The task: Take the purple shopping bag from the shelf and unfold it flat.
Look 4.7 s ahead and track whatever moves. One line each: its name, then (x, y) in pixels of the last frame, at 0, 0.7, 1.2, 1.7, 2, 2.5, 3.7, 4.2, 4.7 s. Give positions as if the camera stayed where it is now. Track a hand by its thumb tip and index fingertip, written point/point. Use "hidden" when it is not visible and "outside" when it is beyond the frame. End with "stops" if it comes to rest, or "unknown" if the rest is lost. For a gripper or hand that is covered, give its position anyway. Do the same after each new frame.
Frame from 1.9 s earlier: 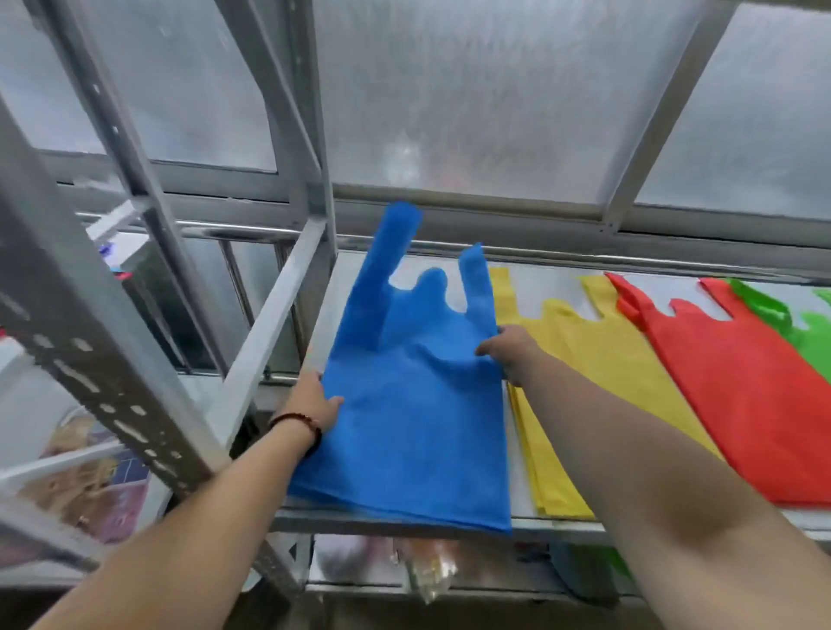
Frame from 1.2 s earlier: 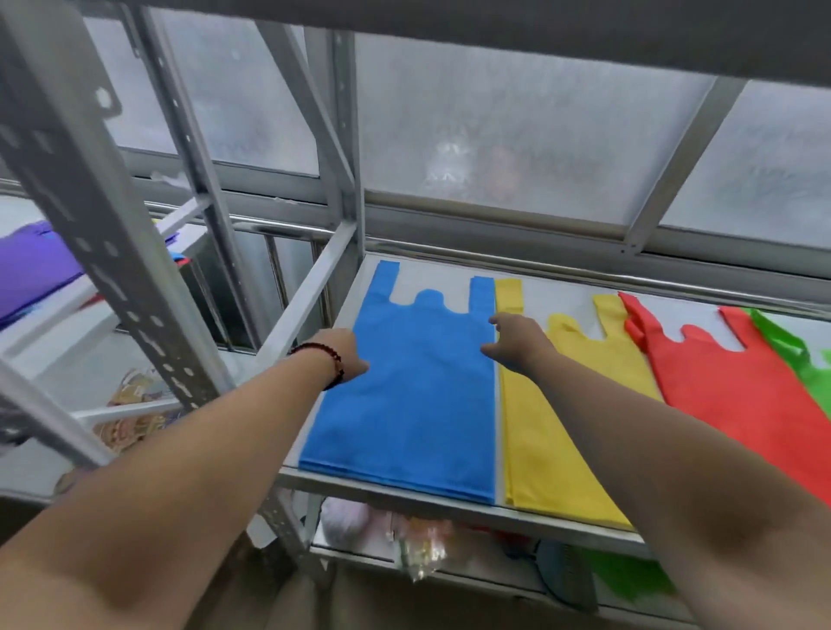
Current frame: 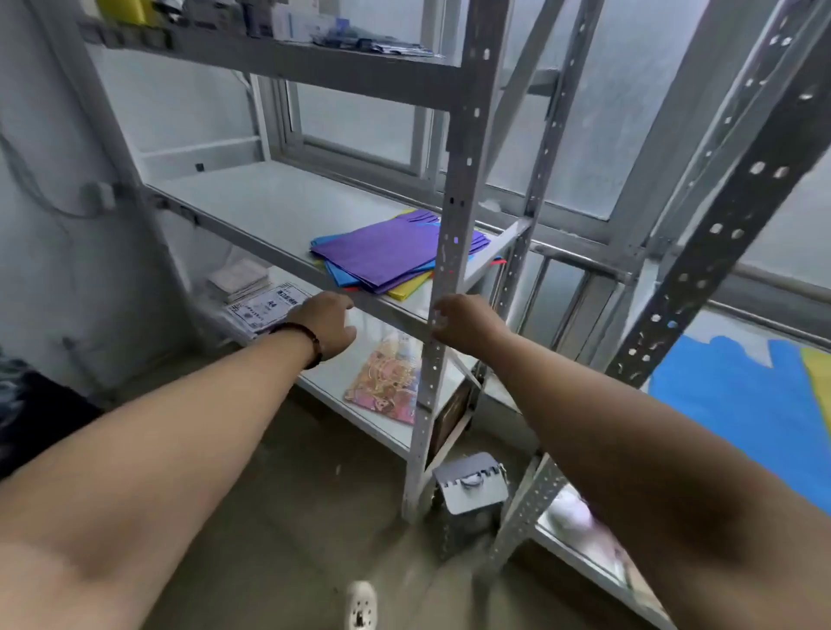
purple shopping bag: (390, 248) (390, 248) (390, 261) (392, 243) (358, 255) (325, 194) (295, 210) stops
blue shopping bag: (340, 274) (340, 274) (340, 274) (340, 274) (340, 274) (340, 274) (340, 274) (372, 247) (380, 228)
left hand: (353, 324)/(348, 299) (325, 246)/(325, 240) (344, 243)/(339, 241) (338, 233)/(345, 241) (303, 230)/(313, 234) (273, 185)/(284, 173) (353, 236)/(346, 233) (349, 232)/(353, 233) (350, 231)/(341, 224)
right hand: (435, 328)/(434, 309) (384, 256)/(396, 250) (396, 267)/(410, 275) (403, 252)/(417, 270) (394, 249)/(388, 252) (354, 174)/(358, 168) (409, 263)/(413, 268) (407, 267)/(415, 272) (408, 253)/(411, 277)

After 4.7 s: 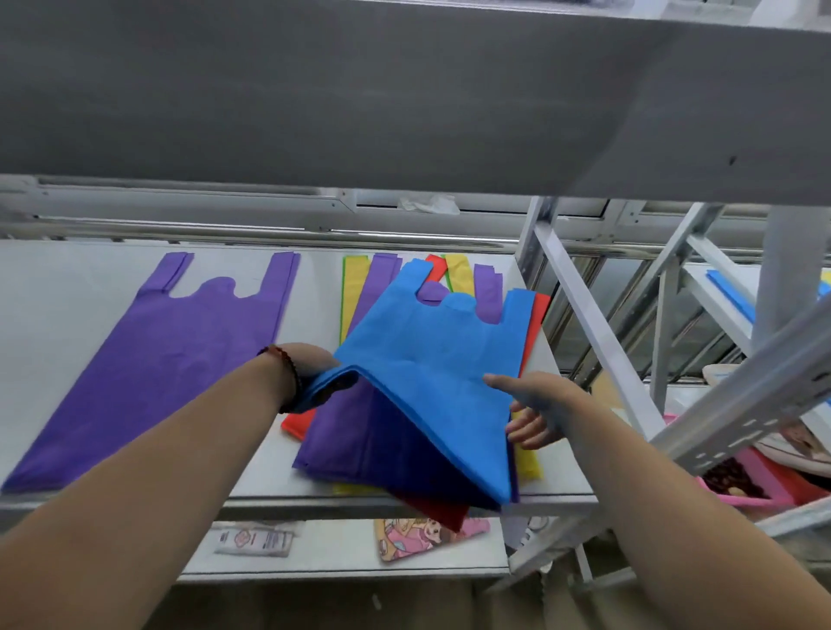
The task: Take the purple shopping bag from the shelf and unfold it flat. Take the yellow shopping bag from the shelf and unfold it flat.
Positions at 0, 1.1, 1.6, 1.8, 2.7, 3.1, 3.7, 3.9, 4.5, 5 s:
blue shopping bag: (435, 370) (408, 481) (562, 525) outside outside outside outside (816, 395) (807, 364) (807, 364)
left hand: (349, 380)/(350, 395) (324, 510)/(339, 505) (427, 549)/(438, 539) (555, 623)/(563, 608) outside outside outside outside/(813, 415) outside outside
right hand: (481, 378)/(507, 414) (476, 405)/(471, 396) (726, 519)/(743, 502) outside outside outside outside outside outside outside

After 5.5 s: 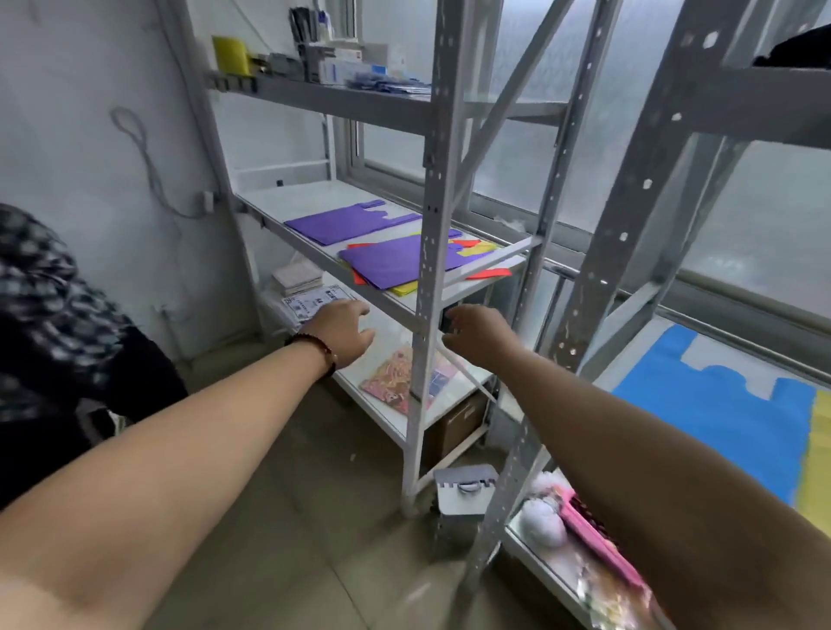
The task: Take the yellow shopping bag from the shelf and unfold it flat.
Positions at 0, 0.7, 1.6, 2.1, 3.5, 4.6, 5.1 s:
purple shopping bag: (396, 258) (396, 258) (401, 265) (401, 257) (335, 161) (334, 219) (334, 219)
yellow shopping bag: (405, 287) (405, 287) (405, 287) (405, 287) (405, 287) (405, 287) (401, 258)
left hand: (370, 328)/(364, 305) (312, 256)/(315, 250) (373, 246)/(371, 246) (371, 244)/(378, 243) (325, 155)/(331, 136) (333, 210)/(338, 207) (375, 248)/(376, 252)
right hand: (445, 335)/(445, 315) (360, 263)/(372, 258) (420, 269)/(430, 276) (402, 275)/(425, 282) (374, 131)/(368, 130) (385, 231)/(398, 234) (415, 279)/(429, 285)

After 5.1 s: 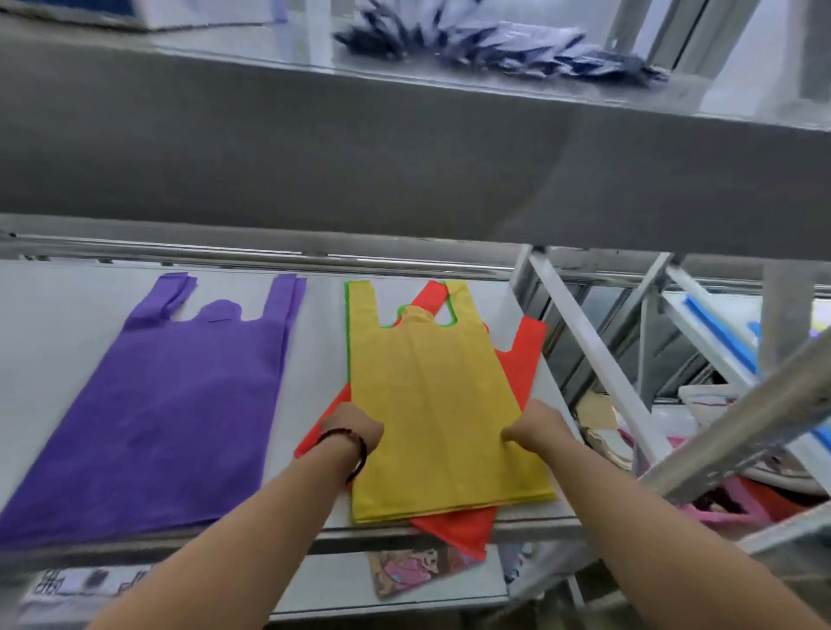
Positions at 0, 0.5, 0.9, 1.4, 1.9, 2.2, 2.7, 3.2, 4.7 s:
yellow shopping bag: (435, 409) (433, 381) (425, 462) (429, 450) (692, 607) outside outside outside outside
left hand: (373, 425)/(359, 424) (390, 431)/(399, 433) (374, 505)/(371, 494) (371, 502)/(358, 497) outside outside outside outside outside
right hand: (502, 435)/(517, 425) (506, 400)/(526, 411) (476, 392)/(482, 397) (514, 389)/(507, 376) outside outside outside outside outside

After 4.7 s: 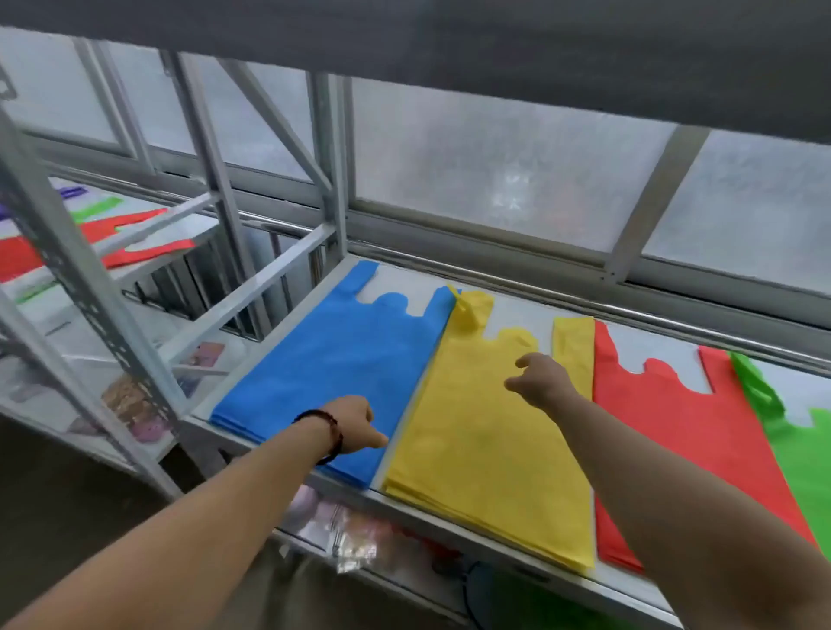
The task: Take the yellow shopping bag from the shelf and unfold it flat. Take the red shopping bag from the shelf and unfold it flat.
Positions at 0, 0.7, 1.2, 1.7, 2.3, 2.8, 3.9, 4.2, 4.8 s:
red shopping bag: (65, 247) (65, 247) (65, 247) (65, 247) (43, 274) (32, 275) outside outside outside
left hand: (384, 437)/(373, 437) outside outside outside outside outside outside outside outside
right hand: (508, 383)/(520, 364) outside outside outside (20, 271)/(47, 272) (16, 285)/(41, 289) outside/(16, 244) outside outside

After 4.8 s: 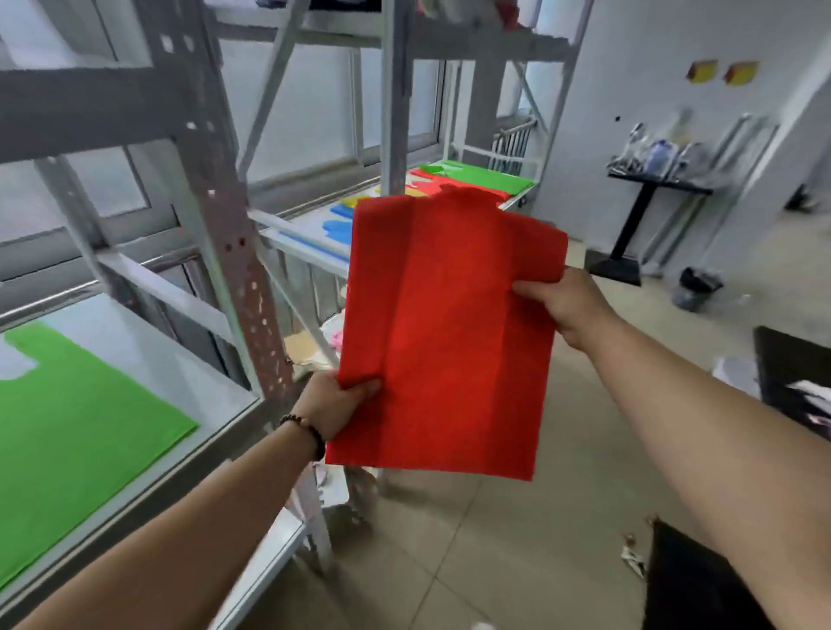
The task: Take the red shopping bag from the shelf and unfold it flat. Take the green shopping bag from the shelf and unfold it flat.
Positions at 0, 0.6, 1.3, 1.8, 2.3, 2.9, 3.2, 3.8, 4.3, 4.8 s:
red shopping bag: (444, 338) (562, 248) (527, 182) (510, 133) (488, 177) (546, 127) (546, 127) hidden hidden hidden
left hand: (377, 386)/(375, 383) (517, 263)/(515, 261) (501, 196)/(498, 196) (479, 159)/(462, 138) (463, 200)/(447, 203) (473, 182)/(455, 185) (491, 200)/(473, 200) (488, 307)/(458, 313) (219, 493)/(134, 522) outside
right hand: (510, 289)/(510, 270) (602, 205)/(608, 195) (547, 160)/(544, 149) (495, 121)/(490, 109) (467, 180)/(463, 177) (474, 163)/(460, 161) (478, 181)/(460, 179) (456, 282)/(429, 286) (214, 407)/(149, 419) (21, 422)/outside

